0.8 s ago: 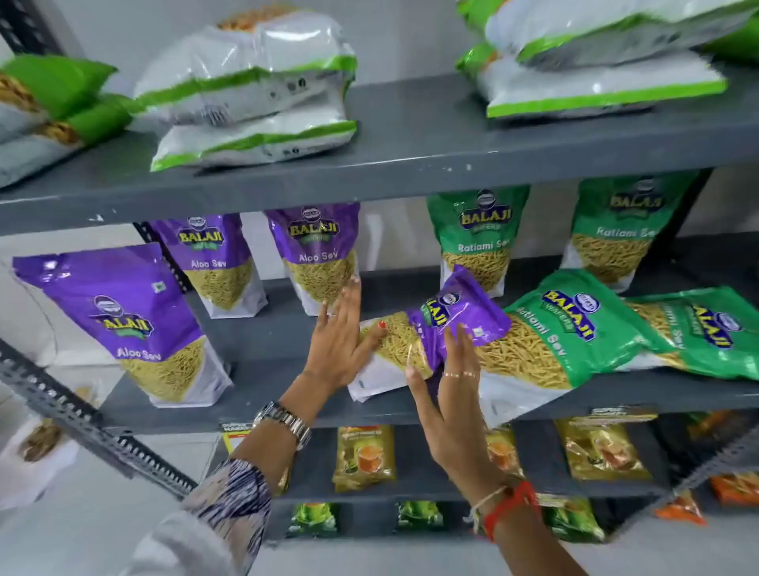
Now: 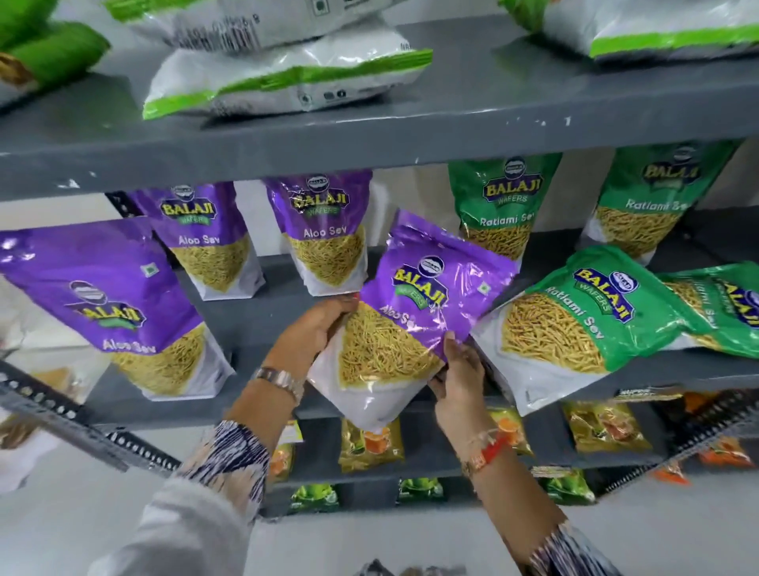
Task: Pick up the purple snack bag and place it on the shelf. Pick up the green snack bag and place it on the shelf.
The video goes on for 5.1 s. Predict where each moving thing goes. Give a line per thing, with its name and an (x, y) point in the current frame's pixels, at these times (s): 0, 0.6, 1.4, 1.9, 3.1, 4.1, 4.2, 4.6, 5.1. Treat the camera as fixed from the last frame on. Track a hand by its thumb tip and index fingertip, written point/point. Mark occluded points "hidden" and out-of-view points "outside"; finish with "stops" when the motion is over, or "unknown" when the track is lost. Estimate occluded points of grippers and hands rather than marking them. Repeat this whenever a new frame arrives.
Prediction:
purple Balaji Aloo Sev bag: (409, 316) (359, 320) (301, 304) outside stops
green Balaji Ratlami Sev bag: (581, 323) (581, 323) (581, 323) (563, 323) (514, 258) (508, 260) stops
green Balaji Ratlami Sev bag: (717, 309) (717, 309) (717, 309) (717, 309) (717, 309) (709, 315) (718, 319) (754, 322) outside
left hand: (361, 306)/(369, 306) (293, 337)/(298, 335) (283, 330)/(268, 318) (549, 291)/(551, 301) (519, 328)/(464, 268) (702, 298)/(656, 304) (695, 301)/(664, 304) (728, 357)/(703, 341) (729, 308)/(706, 285)
right hand: (443, 332)/(447, 346) (425, 303)/(429, 317) (430, 300)/(443, 286) (579, 337)/(596, 350) (544, 313)/(544, 265) (688, 333)/(700, 335) (698, 343)/(704, 344) outside outside

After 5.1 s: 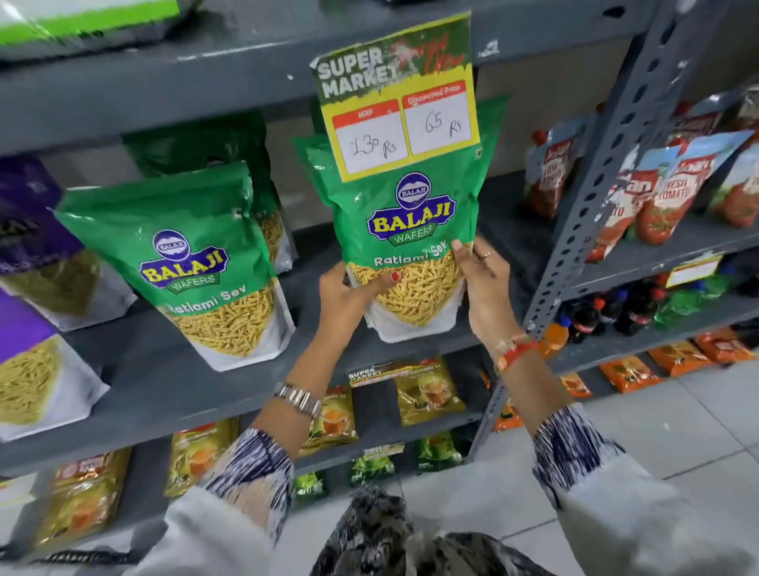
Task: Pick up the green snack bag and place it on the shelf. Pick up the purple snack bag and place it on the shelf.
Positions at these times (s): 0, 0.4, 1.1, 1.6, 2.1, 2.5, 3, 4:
purple Balaji Aloo Sev bag: (33, 371) (33, 371) (33, 371) (33, 371) (33, 371) (33, 371) (33, 371) outside
green Balaji Ratlami Sev bag: (190, 268) (190, 268) (190, 268) (190, 268) (201, 270) (220, 274) (229, 272) (210, 277)
green Balaji Ratlami Sev bag: (409, 228) (403, 223) (429, 231) stops
left hand: (393, 283)/(378, 263) (393, 286)/(374, 262) (418, 308)/(391, 273) (404, 325)/(362, 292) (169, 299)/(160, 304) (188, 312)/(208, 295) (185, 338)/(185, 321) outside
right hand: (451, 247)/(446, 235) (434, 274)/(445, 249) (439, 297)/(456, 261) (440, 321)/(479, 290) (252, 338)/(289, 288) (269, 331)/(278, 297) (260, 331)/(310, 304) (2, 398)/(40, 368)

